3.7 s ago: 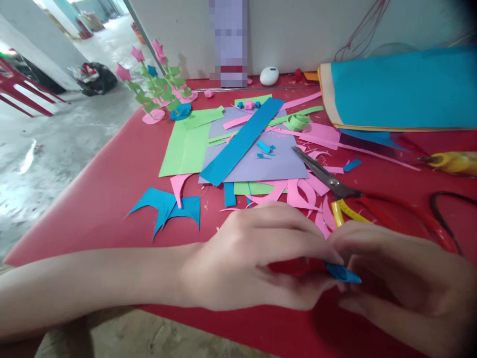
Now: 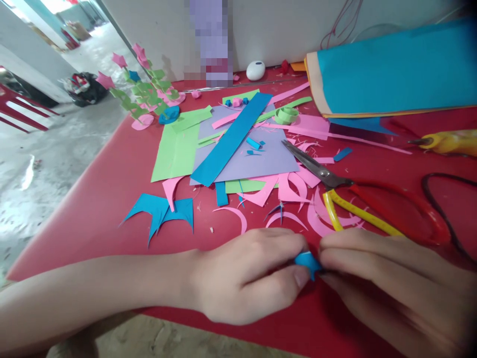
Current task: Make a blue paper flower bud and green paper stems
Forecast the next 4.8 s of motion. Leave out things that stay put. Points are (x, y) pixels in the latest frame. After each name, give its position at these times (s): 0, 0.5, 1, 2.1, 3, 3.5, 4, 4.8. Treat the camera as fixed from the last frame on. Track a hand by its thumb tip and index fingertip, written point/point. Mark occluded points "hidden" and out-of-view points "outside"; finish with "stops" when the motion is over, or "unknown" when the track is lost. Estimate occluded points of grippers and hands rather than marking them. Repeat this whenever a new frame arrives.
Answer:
small blue folded paper star: (308, 264) (310, 278) (307, 278) (309, 280) (308, 282) (313, 284) (312, 282) (305, 276)
left hand: (309, 279)/(297, 292) (328, 305)/(300, 295) (326, 304)/(286, 273) (327, 298)/(286, 275) (329, 304)/(294, 278) (338, 307)/(295, 279) (337, 309)/(293, 279) (331, 293)/(295, 272)
right hand: (350, 276)/(320, 268) (349, 304)/(310, 298) (352, 279)/(320, 276) (331, 277)/(311, 271) (327, 277)/(303, 260) unknown

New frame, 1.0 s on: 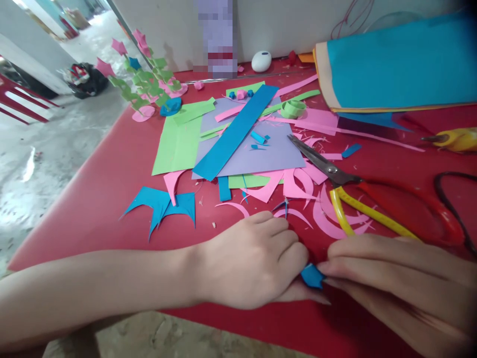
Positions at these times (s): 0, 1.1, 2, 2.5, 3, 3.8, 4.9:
small blue folded paper star: (312, 276) (315, 278) (314, 281) (321, 283) (319, 280) (312, 275) (314, 255)
left hand: (334, 304)/(290, 270) (334, 298)/(290, 272) (337, 304)/(298, 276) (349, 308)/(300, 277) (348, 310)/(298, 277) (340, 293)/(299, 270) (298, 259)/(285, 265)
right hand: (359, 279)/(327, 275) (338, 276)/(318, 269) (334, 276)/(311, 258) unknown

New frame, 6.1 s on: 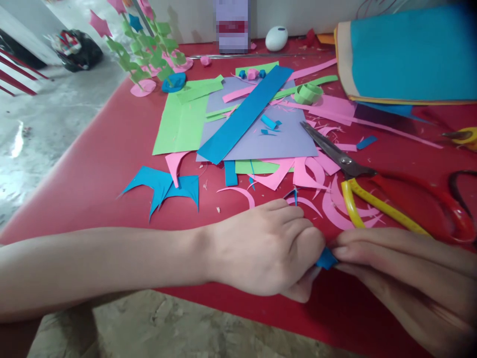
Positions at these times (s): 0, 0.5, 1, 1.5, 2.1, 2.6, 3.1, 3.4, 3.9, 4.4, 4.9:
small blue folded paper star: (326, 260) (330, 260) (328, 263) (328, 269) (335, 277) (327, 276) (335, 230) (326, 237) (328, 254) (326, 260) (326, 265)
left hand: (314, 257)/(296, 262) (324, 263)/(297, 263) (322, 265)/(298, 265) (330, 289)/(300, 270) (330, 278)/(300, 272) (319, 271)/(299, 273) (332, 246)/(301, 243) (319, 240)/(295, 245) (333, 261)/(293, 256) (328, 260)/(296, 260) (323, 264)/(296, 261)
right hand: (354, 267)/(350, 250) (361, 290)/(349, 292) unknown

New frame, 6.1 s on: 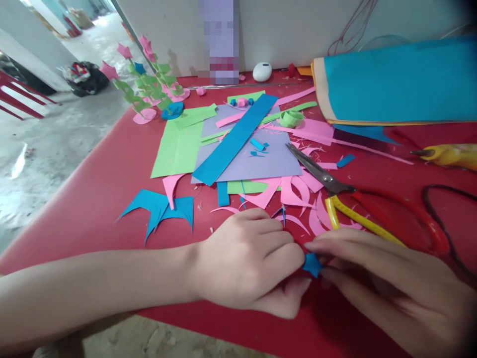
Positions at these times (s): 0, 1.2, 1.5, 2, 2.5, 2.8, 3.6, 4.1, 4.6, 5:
small blue folded paper star: (312, 265) (301, 266) (300, 264) (300, 261) (301, 259) (307, 265) (309, 276) (308, 267) stops
left hand: (303, 269)/(281, 274) (286, 263)/(274, 269) (283, 257)/(275, 268) (285, 255)/(275, 269) (291, 257)/(276, 268) (292, 267)/(278, 278) (304, 283)/(283, 284) (303, 277)/(280, 279) (296, 269)/(279, 272) (289, 261)/(278, 271)
right hand: (334, 263)/(318, 256) (345, 279)/(320, 291) (317, 283)/(306, 280) (336, 273)/(311, 286) (324, 268)/(304, 260) (333, 280)/(306, 274) (335, 301)/(301, 274) (334, 280)/(306, 274) (330, 275)/(323, 297) (335, 274)/(325, 297)

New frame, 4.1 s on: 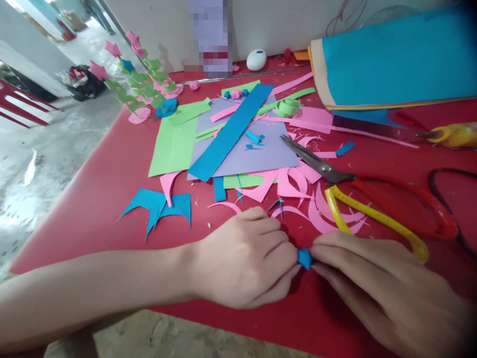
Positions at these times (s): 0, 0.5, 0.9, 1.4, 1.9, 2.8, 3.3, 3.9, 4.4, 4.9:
small blue folded paper star: (305, 259) (303, 259) (303, 258) (304, 255) (312, 250) (314, 255) (312, 251) (310, 253) (309, 253) (303, 252)
left hand: (299, 268)/(277, 271) (293, 261)/(277, 264) (286, 253)/(275, 264) (291, 252)/(278, 265) (296, 259)/(284, 267) (310, 257)/(287, 260) (311, 256)/(284, 252) (300, 260)/(288, 257) (298, 256)/(284, 259) (300, 258)/(284, 260)
right hand: (331, 270)/(303, 265) (328, 266)/(321, 288) (332, 265)/(322, 288) (328, 258)/(324, 290) (325, 255)/(316, 243) (335, 263)/(311, 246) (319, 255)/(305, 233) (328, 255)/(314, 243) (327, 259)/(313, 267) (352, 263)/(324, 281)

